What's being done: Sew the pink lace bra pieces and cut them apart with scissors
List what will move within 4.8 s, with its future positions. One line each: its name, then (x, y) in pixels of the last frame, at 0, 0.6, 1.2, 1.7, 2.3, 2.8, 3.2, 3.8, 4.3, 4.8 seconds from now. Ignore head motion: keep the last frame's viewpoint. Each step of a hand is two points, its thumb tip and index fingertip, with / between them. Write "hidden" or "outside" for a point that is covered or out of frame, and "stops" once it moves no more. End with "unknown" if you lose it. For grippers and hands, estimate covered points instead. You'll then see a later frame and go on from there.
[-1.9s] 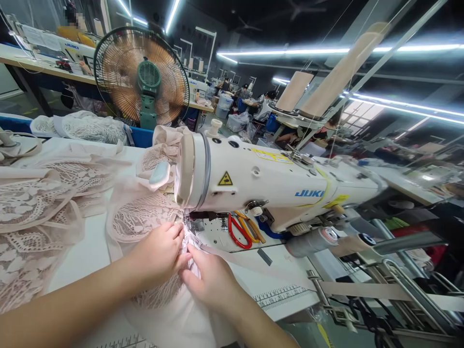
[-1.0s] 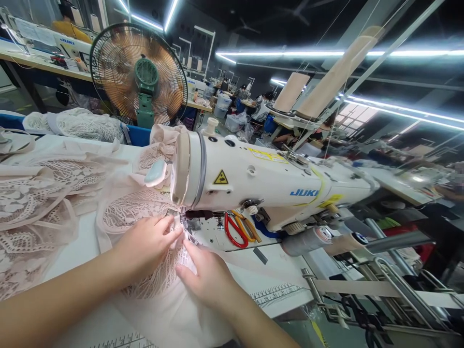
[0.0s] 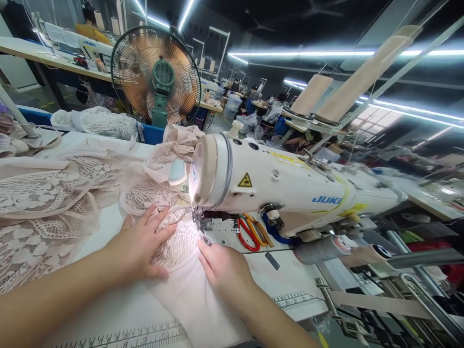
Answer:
pink lace bra piece: (173, 249) (175, 235) (179, 236) (183, 236) (182, 236) (179, 231) (189, 209) (177, 218) (175, 219) (174, 210)
left hand: (162, 271)/(175, 226) (160, 238)/(179, 207) unknown
right hand: (202, 257)/(196, 242) (198, 255)/(197, 231) (198, 257)/(197, 237) (213, 302)/(209, 290) (213, 303)/(205, 291) (216, 305)/(208, 289) unknown

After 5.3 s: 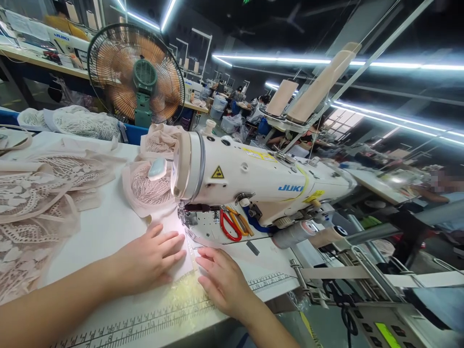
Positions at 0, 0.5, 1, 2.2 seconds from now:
pink lace bra piece: (156, 201) (153, 194) (152, 194) (142, 179)
left hand: (173, 278)/(185, 255) (172, 254)/(181, 242) (168, 256)/(181, 246) (163, 208)/(170, 206)
right hand: (204, 276)/(195, 262) (191, 272)/(187, 255) (186, 261)/(184, 246) (187, 257)/(183, 242)

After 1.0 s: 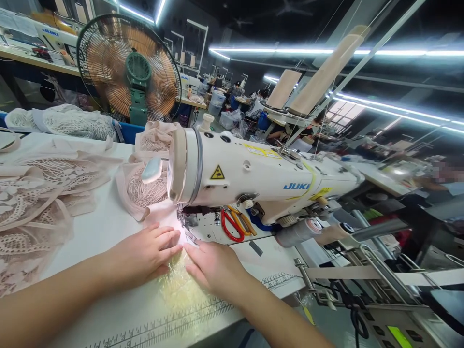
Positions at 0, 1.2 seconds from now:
pink lace bra piece: (149, 195) (137, 180)
left hand: (167, 260)/(181, 249) (161, 210)/(168, 207)

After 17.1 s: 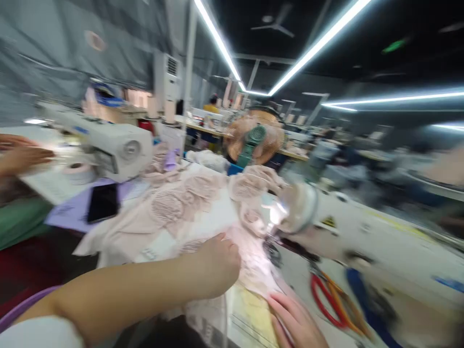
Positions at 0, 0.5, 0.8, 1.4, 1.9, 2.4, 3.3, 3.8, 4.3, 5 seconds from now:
pink lace bra piece: (236, 266) (233, 244) (236, 244) (232, 255) (232, 258) (233, 252) (226, 244) (225, 239) (232, 237) (242, 252)
left hand: (226, 273)/(230, 270) (247, 276)/(251, 283) (255, 271)/(258, 282) (258, 269)/(267, 255) (261, 266)/(264, 268) (261, 265)/(268, 273) (258, 245)/(265, 255) (259, 236)/(262, 244) (250, 249)/(244, 250) (253, 244)/(260, 250)
right hand: (274, 317)/(265, 301) (285, 309)/(279, 299) (273, 293)/(273, 284) (274, 294)/(275, 300) (273, 286)/(272, 294) (274, 284)/(267, 277) (276, 285)/(267, 277) (276, 286)/(267, 279) (280, 286)/(271, 270) (266, 286)/(264, 289)

